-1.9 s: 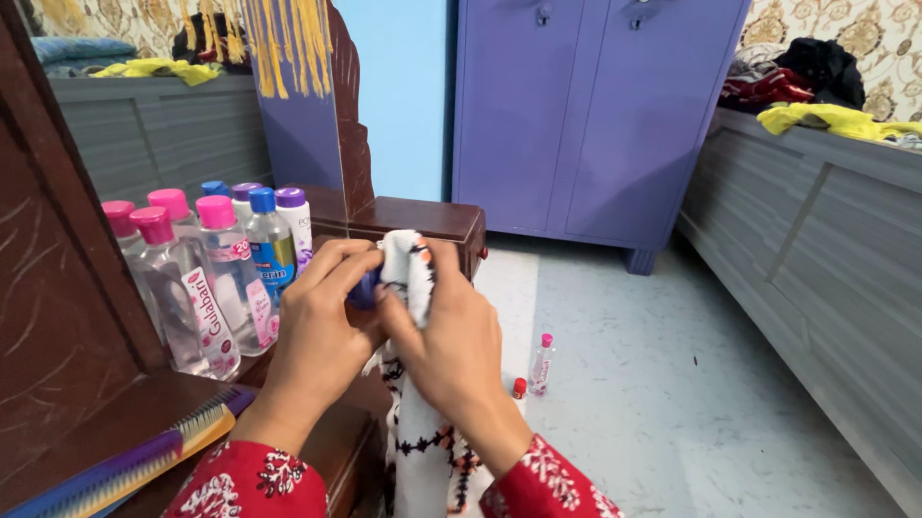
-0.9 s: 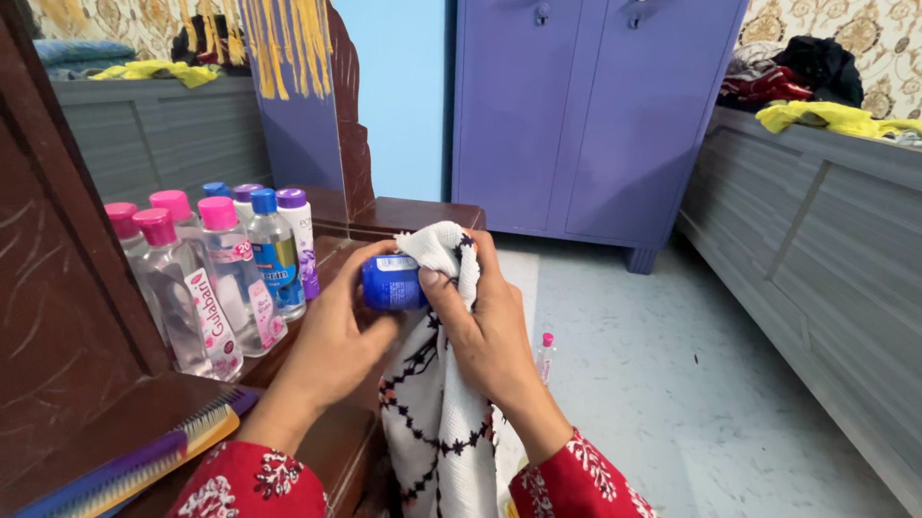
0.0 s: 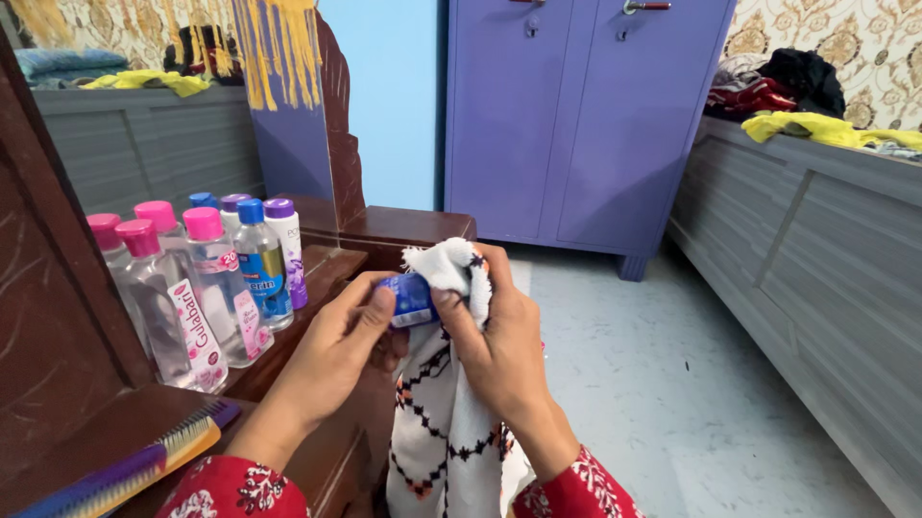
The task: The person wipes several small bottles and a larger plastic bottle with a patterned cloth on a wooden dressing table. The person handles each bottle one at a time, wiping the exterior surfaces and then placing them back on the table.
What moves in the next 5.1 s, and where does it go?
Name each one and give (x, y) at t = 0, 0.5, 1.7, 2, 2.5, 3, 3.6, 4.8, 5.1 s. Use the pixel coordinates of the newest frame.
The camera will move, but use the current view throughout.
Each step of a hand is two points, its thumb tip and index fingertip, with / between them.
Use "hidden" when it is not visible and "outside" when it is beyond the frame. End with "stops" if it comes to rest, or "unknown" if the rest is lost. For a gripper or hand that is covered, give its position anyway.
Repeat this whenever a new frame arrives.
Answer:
small blue jar with green lid: (406, 299) (409, 307) (392, 289) (397, 295) (389, 286) (386, 305) (392, 304) (360, 291) (341, 276)
white cloth with black and orange pattern: (439, 391) (440, 392) (418, 400) (412, 400) (412, 403) (414, 399) (411, 400) (411, 400) (419, 422)
left hand: (392, 288)/(416, 287) (424, 337)/(397, 297) (421, 307)/(396, 215) (408, 294)/(395, 224) (399, 288)/(402, 258) (419, 316)/(393, 269) (374, 278)/(414, 271) (371, 273)/(364, 258) (350, 269)/(340, 246)
right hand: (442, 286)/(455, 255) (437, 277)/(453, 249) (416, 285)/(435, 247) (425, 279)/(436, 248) (418, 284)/(429, 255) (422, 289)/(414, 267) (418, 281)/(423, 264) (432, 302)/(411, 264) (399, 278)/(392, 325)

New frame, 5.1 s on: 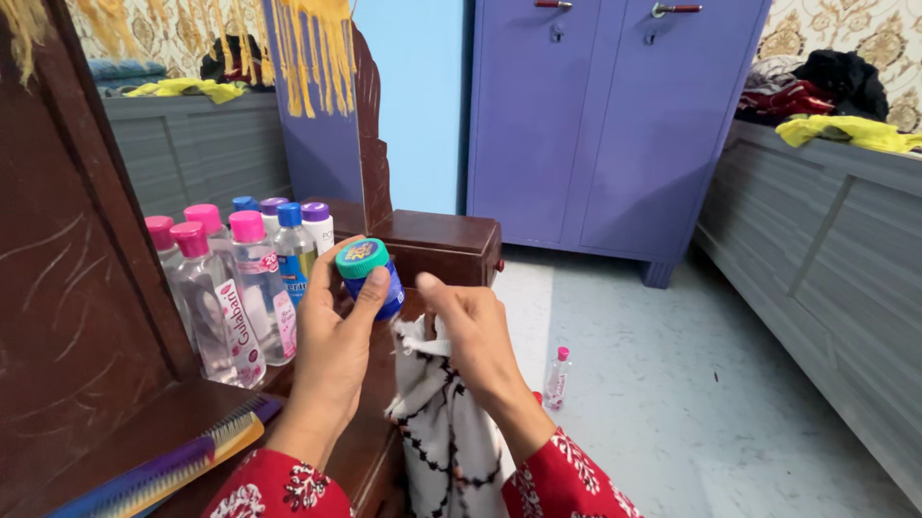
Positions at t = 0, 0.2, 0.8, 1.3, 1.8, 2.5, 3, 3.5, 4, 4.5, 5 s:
small blue jar with green lid: (369, 278) (349, 272) (406, 231) (372, 249) (344, 270) (343, 259) stops
white cloth with black and orange pattern: (444, 424) (438, 424) (425, 367) (382, 349) (386, 407) (382, 392) (385, 402) (390, 413) (384, 400) (462, 442) (688, 453)
left hand: (378, 271)/(368, 247) (364, 268)/(356, 244) (352, 300)/(333, 276) (354, 306)/(333, 282) (355, 317)/(339, 292) (359, 325)/(337, 299) (358, 328)/(341, 304) (358, 325)/(336, 303) (353, 325)/(328, 303) (414, 334)/(408, 306) (572, 335)/(573, 306)
right hand: (425, 280)/(417, 327) (373, 317)/(390, 279) (399, 258)/(422, 220) (368, 266)/(391, 244) (360, 289)/(367, 270) (352, 298)/(348, 287) (352, 307)/(345, 291) (351, 297)/(363, 283) (372, 310)/(381, 309) (478, 326)/(475, 329) (677, 322)/(678, 326)

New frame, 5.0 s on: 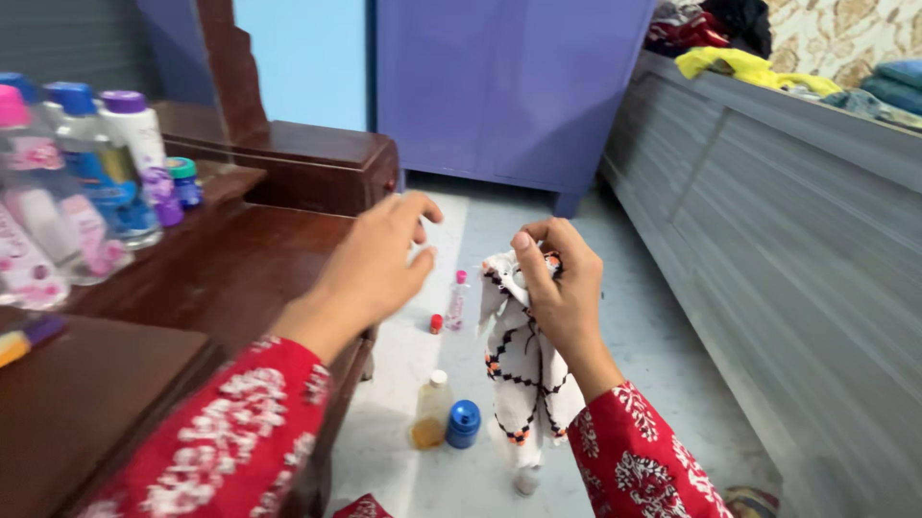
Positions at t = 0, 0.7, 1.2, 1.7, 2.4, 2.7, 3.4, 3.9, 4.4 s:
white cloth with black and orange pattern: (521, 357) (611, 404) (608, 424) (606, 421) (554, 301) (416, 286) (310, 296) (269, 300) (347, 330)
white plastic bottle with green stripe: (527, 476) (527, 476) (527, 476) (518, 461) (486, 240) (423, 230) (211, 195) (228, 216) (248, 239)
left hand: (426, 252)/(428, 224) (529, 469)/(506, 407) (532, 512)/(510, 450) (516, 455)/(504, 445) (459, 200)/(465, 197) (377, 113)/(382, 72) (160, 165)/(207, 144) (170, 161)/(194, 159) (202, 177)/(247, 180)
right hand: (520, 237)/(525, 241) (612, 333)/(614, 338) (615, 356)/(617, 362) (616, 354)/(616, 362) (679, 164)/(637, 173) (392, 101)/(421, 41) (262, 218)/(276, 179) (246, 268)/(242, 166) (317, 251)/(307, 266)

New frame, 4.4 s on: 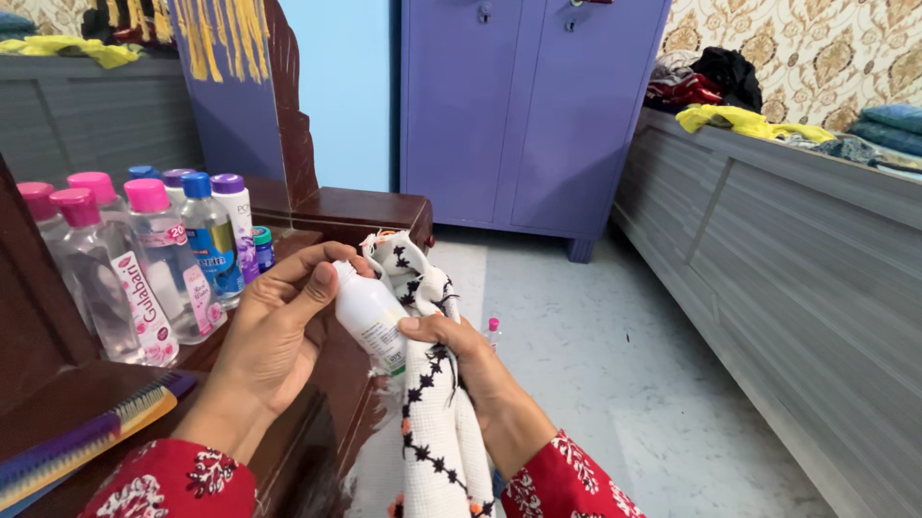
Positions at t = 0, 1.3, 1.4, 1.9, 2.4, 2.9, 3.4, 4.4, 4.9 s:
white cloth with black and orange pattern: (429, 388) (466, 392) (452, 387) (443, 398) (444, 402) (446, 386) (425, 368) (394, 419) (392, 418)
white plastic bottle with green stripe: (369, 317) (360, 316) (364, 320) (358, 321) (360, 319) (369, 326) (357, 298) (361, 320) (348, 307)
left hand: (326, 266)/(353, 265) (339, 287)/(386, 300) (345, 288)/(388, 307) (343, 290)/(384, 310) (346, 294)/(386, 307) (362, 297)/(401, 312) (344, 281)/(370, 270) (357, 295)/(357, 287) (327, 283)/(351, 259)
right hand: (408, 321)/(388, 331) (425, 248)/(394, 246) (443, 229)/(403, 209) (397, 243)/(375, 255) (393, 248)/(372, 254) (396, 253)/(382, 259) (498, 221)/(494, 214) (393, 261)/(388, 236) (374, 277)/(368, 238)

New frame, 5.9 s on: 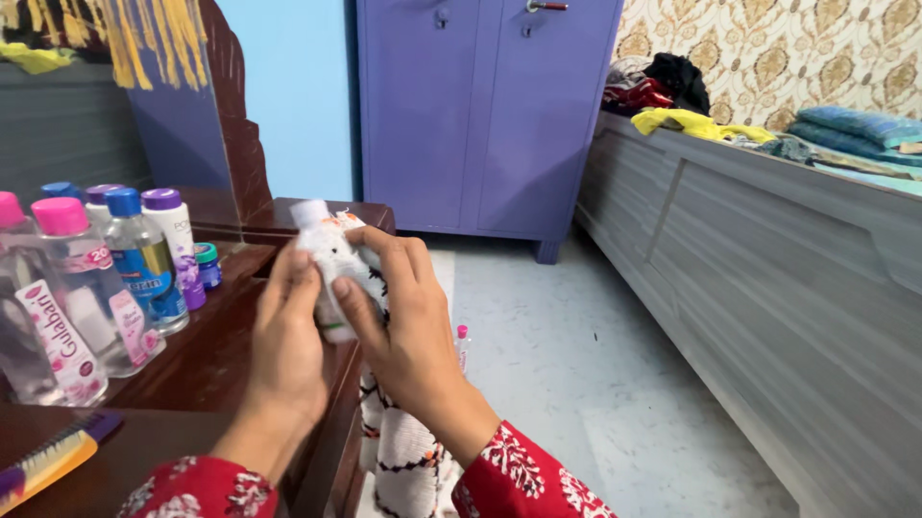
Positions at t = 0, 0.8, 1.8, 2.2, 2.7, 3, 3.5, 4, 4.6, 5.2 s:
white cloth with black and orange pattern: (396, 410) (345, 428) (372, 436) (381, 451) (380, 405) (385, 427) (383, 425) (410, 401) (428, 376) (408, 405)
white plastic bottle with green stripe: (324, 270) (291, 280) (321, 279) (317, 286) (337, 284) (333, 287) (344, 290) (391, 309) (379, 311) (348, 288)
left hand: (302, 252)/(333, 225) (253, 263)/(265, 236) (275, 256)/(289, 225) (275, 255)/(287, 230) (302, 248)/(331, 247) (295, 243)/(340, 231) (321, 256)/(334, 259) (429, 326)/(401, 284) (417, 320)/(398, 287) (389, 288)/(362, 255)
right hand: (339, 280)/(355, 231) (312, 339)/(339, 280) (339, 327)/(355, 282) (342, 329)/(348, 283) (380, 273)/(371, 239) (336, 263)/(339, 214) (353, 257)/(385, 239) (431, 242)/(426, 243) (457, 246)/(453, 242) (447, 308)/(429, 305)

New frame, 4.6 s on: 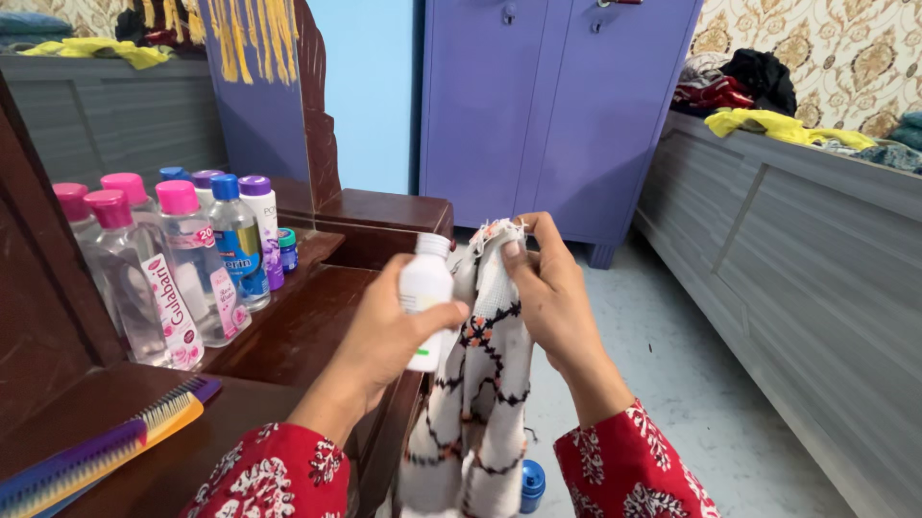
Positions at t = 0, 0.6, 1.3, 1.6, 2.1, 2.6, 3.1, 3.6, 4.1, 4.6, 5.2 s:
white cloth with black and orange pattern: (473, 367) (451, 394) (476, 377) (446, 351) (436, 356) (412, 381) (422, 392) (453, 377) (454, 364) (448, 348) (391, 352)
white plastic bottle with green stripe: (426, 299) (399, 275) (379, 271) (397, 269) (388, 260) (380, 252) (371, 253) (397, 250) (383, 248) (410, 274) (332, 210)
left hand: (465, 310)/(445, 277) (440, 277)/(413, 243) (381, 233)/(388, 240) (375, 232)/(391, 220) (390, 235)/(419, 223) (343, 245)/(380, 229) (360, 231)/(381, 238) (350, 236)/(380, 220) (385, 231)/(391, 216) (383, 240)/(415, 207) (304, 235)/(367, 218)
right hand: (507, 238)/(503, 234) (493, 300)/(474, 296) (541, 310)/(507, 314) (478, 285)/(451, 269) (449, 278)/(433, 245) (404, 344)/(412, 301) (420, 344)/(418, 306) (471, 297)/(463, 263) (465, 268)/(446, 223) (414, 199)/(421, 170) (354, 268)/(372, 233)

